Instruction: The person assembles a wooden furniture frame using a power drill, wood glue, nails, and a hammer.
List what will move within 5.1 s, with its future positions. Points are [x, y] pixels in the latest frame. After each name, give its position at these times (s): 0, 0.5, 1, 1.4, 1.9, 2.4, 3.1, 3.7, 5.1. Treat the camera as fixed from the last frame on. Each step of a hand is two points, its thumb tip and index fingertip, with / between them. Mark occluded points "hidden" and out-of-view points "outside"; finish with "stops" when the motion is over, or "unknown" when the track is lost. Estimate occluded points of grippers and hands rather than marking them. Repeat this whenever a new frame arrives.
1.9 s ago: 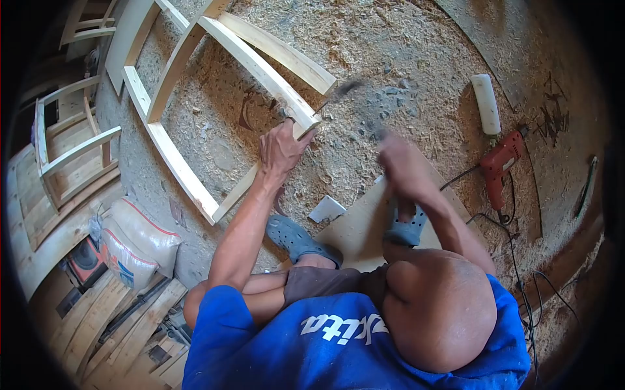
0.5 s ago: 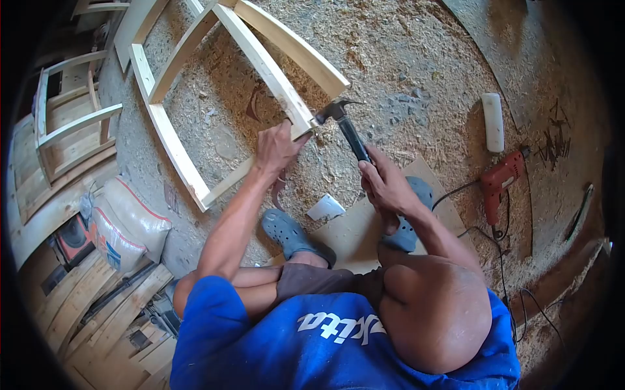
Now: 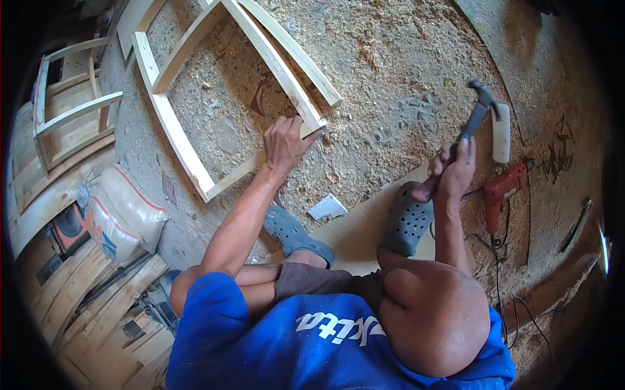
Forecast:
claw hammer with black and red handle: [466, 135] [415, 143] [430, 150] [488, 133] [472, 119] [393, 135] [354, 154] [387, 139] [387, 168]
short curved wooden slat: [296, 51] [296, 51] [296, 31] [330, 5] stops
left hand: [321, 132]/[299, 130] [322, 136]/[297, 129] [337, 61]/[336, 61] [317, 143]/[292, 125] [321, 134]/[298, 127] [319, 133]/[297, 128] [315, 132]/[291, 126] [317, 130]/[295, 125] [311, 130]/[297, 123]
right hand: [464, 140]/[457, 136] [411, 158]/[407, 152] [424, 164]/[422, 155] [475, 136]/[480, 121] [458, 118]/[449, 120] [414, 140]/[419, 136] [361, 161]/[363, 141] [385, 148]/[383, 133] [550, 171]/[552, 170]

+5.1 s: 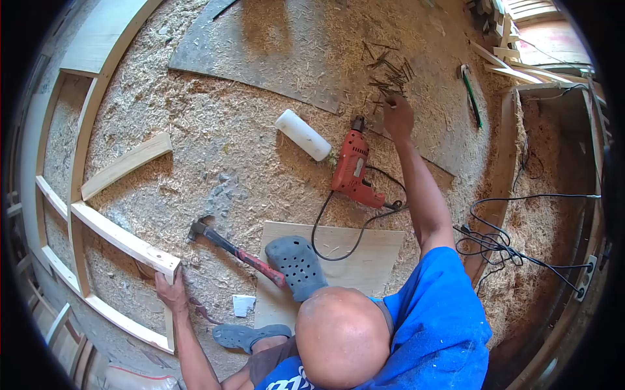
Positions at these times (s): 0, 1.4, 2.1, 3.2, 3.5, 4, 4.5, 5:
claw hammer with black and red handle: [235, 252] [235, 252] [235, 252] [83, 267] [92, 321] [103, 322] [104, 328] [103, 330]
long dark nail: hidden hidden hidden hidden hidden [202, 365] [172, 357] [172, 356]
left hand: [178, 269]/[167, 271] [207, 245]/[198, 229] [184, 267]/[184, 260] [198, 361]/[199, 362] [201, 359]/[202, 361] [198, 365]/[200, 365] [171, 357]/[173, 353] [170, 356]/[171, 352]
right hand: [385, 103]/[387, 99] [219, 210]/[220, 208] [218, 257]/[211, 254] [90, 281]/[81, 273] [95, 330]/[89, 326] [101, 326]/[99, 325] [105, 334]/[102, 332] [105, 336]/[102, 334]

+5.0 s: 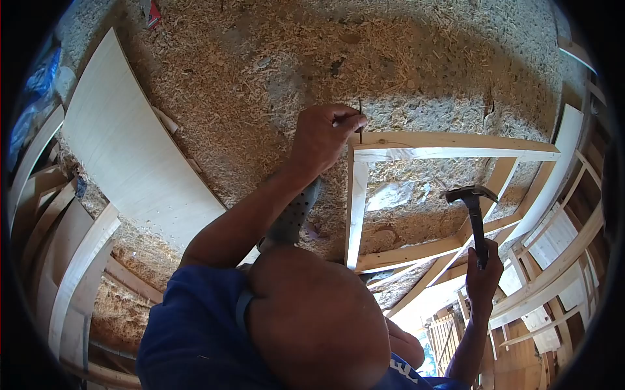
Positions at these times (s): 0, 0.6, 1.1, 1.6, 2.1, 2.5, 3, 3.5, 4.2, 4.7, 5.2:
claw hammer with black and red handle: [478, 236] [479, 250] [476, 252] [478, 243] [479, 235] [479, 208] [434, 99] [437, 87] [432, 103] [470, 12] [425, 117]
long dark nail: [341, 120] [338, 132] [339, 150] [340, 167] [339, 166] hidden hidden hidden hidden hidden hidden
left hand: [365, 121]/[362, 118] [362, 140]/[355, 134] [367, 162]/[350, 138] [364, 165]/[355, 158] [360, 164]/[355, 155] [362, 163]/[357, 157] [360, 159]/[356, 154] [361, 160]/[357, 156] [343, 124]/[323, 99] [375, 161]/[359, 139] [371, 162]/[359, 145]
right hand: [473, 250]/[481, 243] [472, 262]/[480, 255] [468, 265]/[478, 257] [471, 257]/[480, 250] [473, 250]/[482, 243] [480, 227]/[489, 205] [454, 103]/[438, 89] [455, 99]/[441, 87] [452, 116]/[435, 101] [466, 42]/[460, 23] [460, 108]/[447, 91]

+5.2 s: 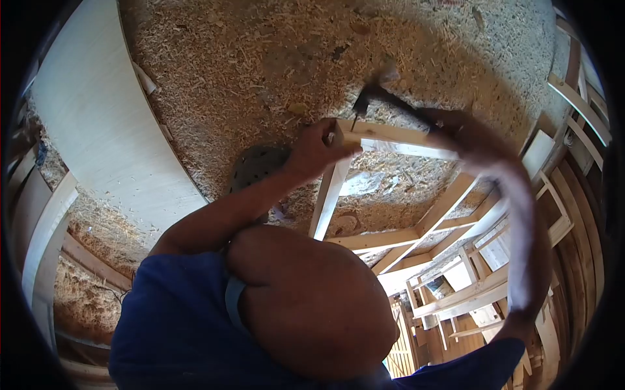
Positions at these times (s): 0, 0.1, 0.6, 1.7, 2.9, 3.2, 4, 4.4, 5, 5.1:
claw hammer with black and red handle: [422, 119] [455, 84] [519, 57] [438, 113] [400, 141] [393, 150] [407, 232] [367, 212] [369, 207] [369, 207]
left hand: [358, 150]/[345, 131] [355, 148]/[342, 130] [356, 152]/[345, 134] [351, 153]/[339, 135] [348, 158]/[336, 136] [349, 161]/[334, 141] [354, 141]/[328, 158] [353, 138]/[330, 136] [397, 167]/[381, 128] [386, 156]/[368, 122]
right hand: [456, 119]/[446, 100] [470, 101]/[464, 103] [518, 67]/[504, 63] [467, 99]/[468, 91] [424, 143]/[418, 120] [401, 168]/[394, 139] [399, 251]/[407, 237] [366, 231]/[368, 221] [326, 189]/[332, 181] [326, 186]/[334, 179]

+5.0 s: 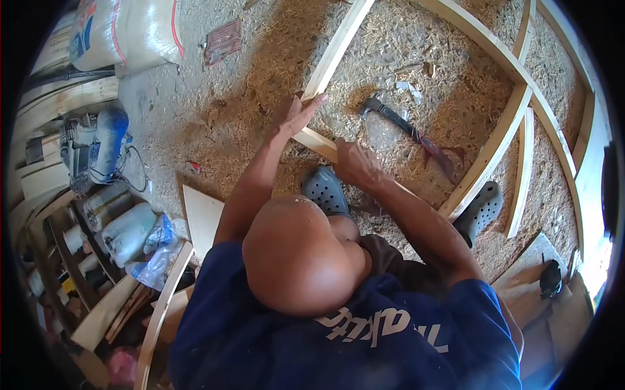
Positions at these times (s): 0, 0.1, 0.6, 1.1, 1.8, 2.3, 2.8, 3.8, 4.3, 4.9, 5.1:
claw hammer with black and red handle: [408, 128] [408, 128] [408, 128] [408, 128] [408, 128] [408, 128] [408, 130] [398, 107] [381, 59] [227, 59] [215, 73]
long dark nail: hidden hidden hidden hidden hidden hidden [269, 157] [245, 124] [248, 125] [250, 132] [250, 132]
left hand: [327, 95]/[316, 95] [327, 99]/[314, 103] [324, 100]/[312, 110] [285, 122]/[295, 129] [294, 127]/[296, 134] [291, 122]/[300, 132] [258, 145]/[269, 142] [276, 122]/[280, 120] [282, 120]/[287, 118] [282, 136]/[292, 134] [295, 137]/[306, 129]
right hand: [340, 161]/[345, 152] [343, 159]/[344, 149] [339, 162]/[341, 148] [348, 173]/[348, 151] [364, 181]/[365, 156] [355, 179]/[359, 153] [407, 140]/[411, 123] [405, 118]/[407, 109] [389, 68]/[389, 58] [233, 57]/[227, 53] [219, 70]/[211, 70]

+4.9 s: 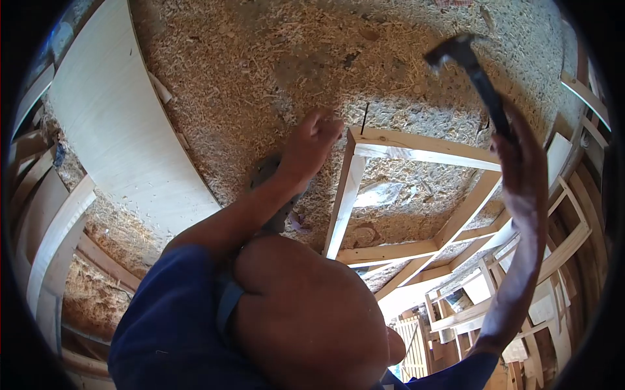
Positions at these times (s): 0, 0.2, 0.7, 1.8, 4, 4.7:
claw hammer with black and red handle: [493, 105] [480, 76] [452, 103] [432, 114] [439, 119] [439, 123]
left hand: [339, 125]/[339, 123] [342, 139]/[356, 144] [348, 147]/[357, 151] [346, 140]/[358, 146] [360, 178]/[356, 157] [364, 182]/[362, 161]
right hand: [498, 134]/[499, 101] [486, 97]/[482, 61] [462, 122]/[454, 90] [448, 127]/[432, 101] [459, 145]/[449, 132] [495, 73]/[494, 77]

